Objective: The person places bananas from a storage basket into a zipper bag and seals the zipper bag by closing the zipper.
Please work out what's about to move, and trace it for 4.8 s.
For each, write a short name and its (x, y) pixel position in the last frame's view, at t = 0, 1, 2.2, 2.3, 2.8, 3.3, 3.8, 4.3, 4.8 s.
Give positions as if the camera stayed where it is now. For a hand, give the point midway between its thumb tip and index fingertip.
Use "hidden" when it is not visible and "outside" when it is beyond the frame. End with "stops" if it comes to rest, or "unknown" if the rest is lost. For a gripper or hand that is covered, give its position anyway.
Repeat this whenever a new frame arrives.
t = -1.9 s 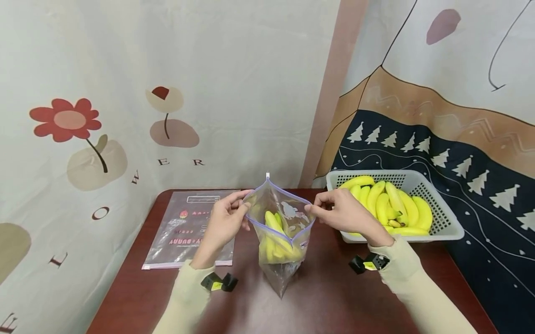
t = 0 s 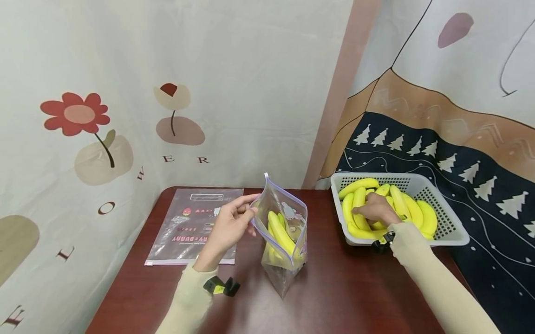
clear zipper bag with purple rim: (283, 238) (282, 237) (285, 238) (285, 238) (285, 237) (283, 248) (283, 250) (286, 249) (287, 248)
bunch of yellow bananas: (357, 212) (360, 199) (345, 183) (341, 182) (326, 177) (291, 203) (286, 209) (286, 226) (285, 239)
right hand: (353, 209) (363, 189) (349, 173) (346, 172) (336, 165) (299, 192) (293, 200) (286, 217) (280, 218)

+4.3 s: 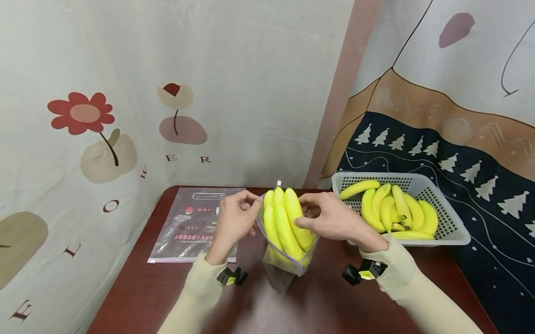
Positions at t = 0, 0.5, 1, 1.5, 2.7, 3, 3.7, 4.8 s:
bunch of yellow bananas: (287, 223) (286, 236) (280, 239) stops
left hand: (256, 201) (261, 202) (254, 198) (254, 197) (247, 202) (245, 202) (250, 206) (253, 209)
right hand: (287, 215) (281, 217) (280, 209) (312, 227) (304, 209) (298, 206) (308, 208) (340, 208)

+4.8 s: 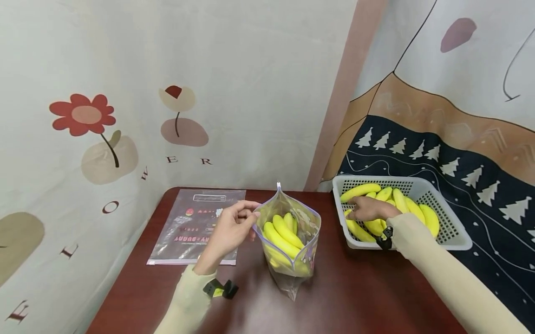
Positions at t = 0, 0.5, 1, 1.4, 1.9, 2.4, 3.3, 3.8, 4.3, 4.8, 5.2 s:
single yellow banana: (358, 230) (358, 230) (358, 234) (358, 234) (359, 230) (355, 215) (340, 193) (328, 192) (304, 216) (296, 228) (292, 234)
right hand: (341, 211) (344, 225) (344, 228) (344, 229) (344, 223) (342, 206) (334, 181) (322, 175) (295, 199) (284, 210) (281, 211)

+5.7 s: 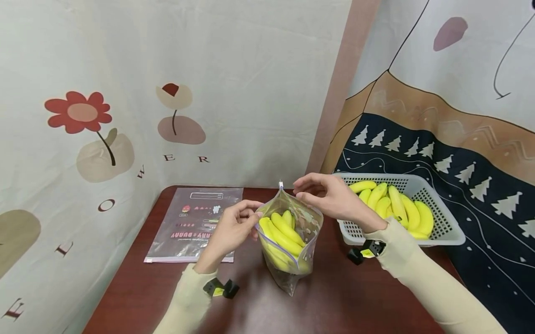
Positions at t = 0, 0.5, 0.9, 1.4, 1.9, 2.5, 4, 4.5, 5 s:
single yellow banana: (361, 186) (361, 186) (361, 186) (361, 186) (347, 195) (345, 196) (359, 172) (353, 168) (339, 167)
right hand: (289, 193) (308, 182) (328, 180) (338, 187) (342, 192) (345, 188) (354, 167) (347, 162) (332, 159)

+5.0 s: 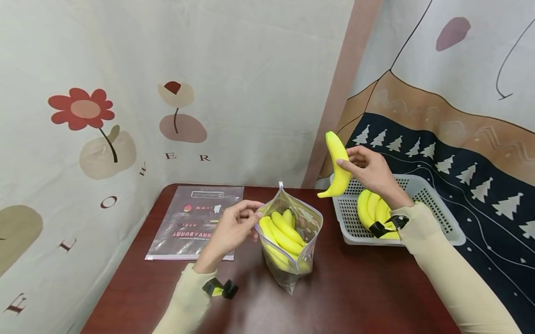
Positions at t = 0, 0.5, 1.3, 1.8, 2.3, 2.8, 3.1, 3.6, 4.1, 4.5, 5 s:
single yellow banana: (339, 165) (321, 181) (302, 214) (303, 223) (300, 225) stops
right hand: (333, 158) (314, 171) (291, 208) (292, 219) (289, 215) (290, 205) (304, 196) (333, 180) (358, 178) (372, 187) (375, 206)

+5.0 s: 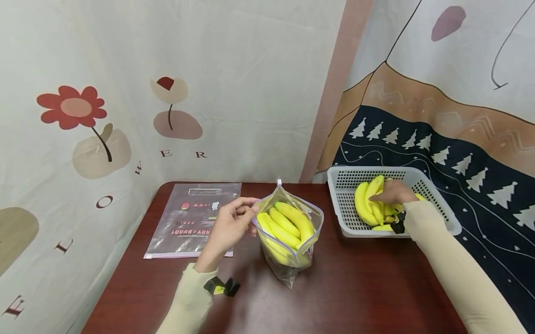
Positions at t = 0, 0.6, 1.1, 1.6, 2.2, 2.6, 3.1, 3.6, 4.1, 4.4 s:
single yellow banana: (379, 211) (381, 208) (381, 203) (379, 191) (363, 183) (349, 183) (331, 186) (319, 187) (300, 207) (298, 218)
right hand: (372, 200) (374, 199) (375, 197) (375, 181) (354, 171) (335, 170) (318, 173) (308, 178) (289, 198) (286, 209)

